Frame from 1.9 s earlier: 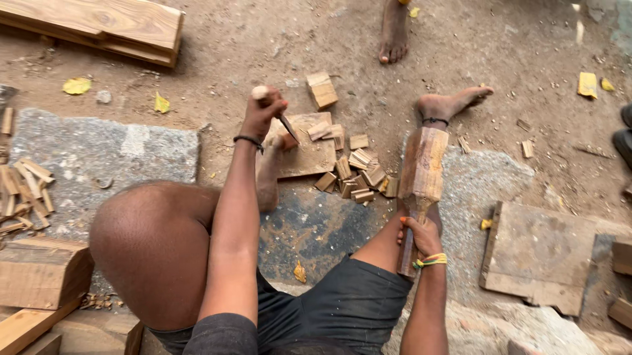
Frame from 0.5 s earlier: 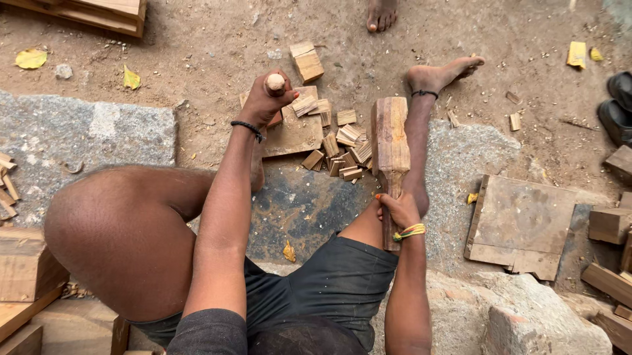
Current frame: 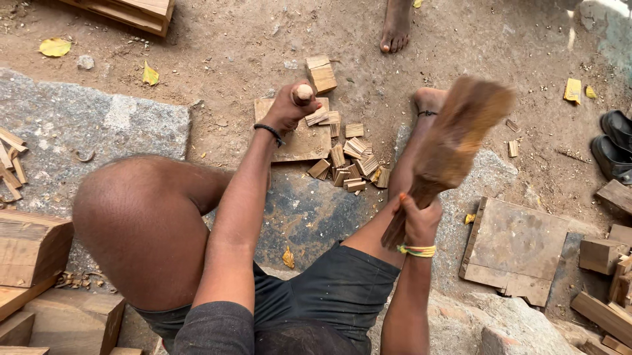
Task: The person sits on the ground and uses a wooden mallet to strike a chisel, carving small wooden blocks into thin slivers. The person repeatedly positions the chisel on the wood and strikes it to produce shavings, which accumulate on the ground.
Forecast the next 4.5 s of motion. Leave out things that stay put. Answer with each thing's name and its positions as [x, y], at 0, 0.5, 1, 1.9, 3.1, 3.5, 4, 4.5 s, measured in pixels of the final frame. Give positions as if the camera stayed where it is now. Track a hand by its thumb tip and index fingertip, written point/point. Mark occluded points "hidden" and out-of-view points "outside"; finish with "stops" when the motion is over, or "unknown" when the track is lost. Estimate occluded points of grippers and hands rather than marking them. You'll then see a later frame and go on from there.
wooden mallet: [454, 143] [544, 168] [546, 153] [331, 102] [411, 98] [339, 113] [447, 183] [381, 91]
chisel with wooden handle: [302, 96] [305, 99] [302, 93] hidden [306, 108] stops
left hand: [321, 106]/[311, 99] [323, 111]/[318, 98] [321, 103]/[311, 98] [319, 110]/[313, 100] [322, 117]/[312, 109] [320, 118]/[318, 102] [321, 122]/[313, 116] [315, 120]/[308, 114]
right hand: [403, 192]/[410, 191] [438, 171]/[461, 167] [435, 164]/[458, 155] [351, 174]/[367, 157] [383, 163]/[419, 142] [360, 168]/[378, 150] [415, 224]/[433, 224] [374, 151]/[390, 149]

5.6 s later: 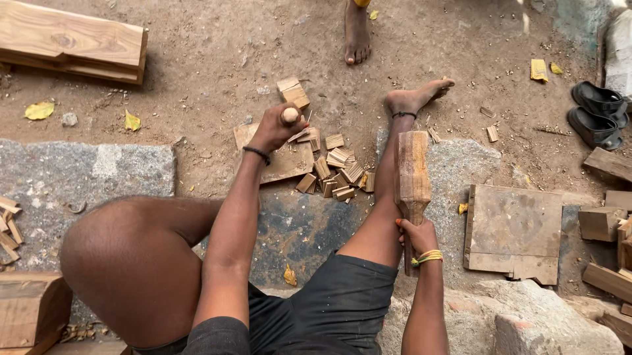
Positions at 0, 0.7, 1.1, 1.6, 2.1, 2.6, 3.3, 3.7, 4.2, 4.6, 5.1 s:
wooden mallet: [413, 179] [410, 177] [410, 177] [405, 177] [402, 174] [520, 140] [298, 121] [359, 87] [306, 116] [398, 174] [407, 173]
chisel with wooden handle: [289, 117] [288, 114] [281, 113] [272, 109] [270, 114] [277, 115] [276, 124] [275, 128] [279, 121] [282, 115] [288, 110]
left hand: [306, 124]/[296, 120] [304, 121]/[295, 116] [299, 120]/[290, 114] [294, 116]/[283, 112] [290, 123]/[281, 116] [295, 126]/[285, 120] [287, 128]/[274, 105] [291, 137]/[283, 132] [287, 146]/[286, 137] [300, 125]/[297, 116] [308, 116]/[300, 112]
right hand: [399, 221]/[402, 225] [398, 219]/[407, 220] [398, 219]/[408, 220] [398, 219]/[411, 220] [395, 217]/[408, 215] [438, 171]/[450, 171] [340, 158]/[354, 157] [349, 156]/[366, 144] [342, 167]/[356, 156] [395, 224]/[409, 217] [400, 218]/[412, 217]

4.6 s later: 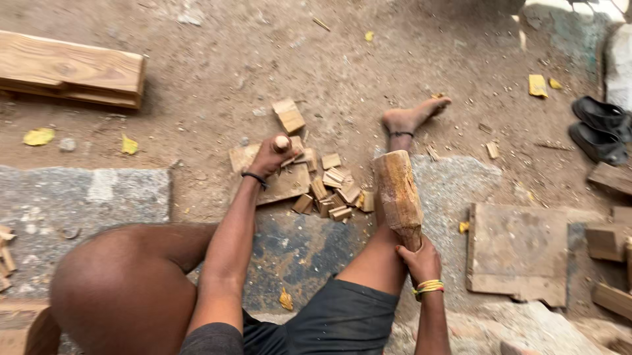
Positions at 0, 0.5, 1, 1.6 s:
wooden mallet: [399, 197] [408, 197] [392, 190] [341, 237]
chisel with wooden handle: [281, 145] [286, 142] [277, 138] [291, 164]
left hand: [299, 154]/[296, 145] [306, 146]/[298, 143] [295, 142]/[285, 138] [330, 172]/[320, 161]
right hand: [399, 248]/[413, 241] [404, 242]/[416, 241] [396, 238]/[408, 232] [372, 245]/[375, 241]

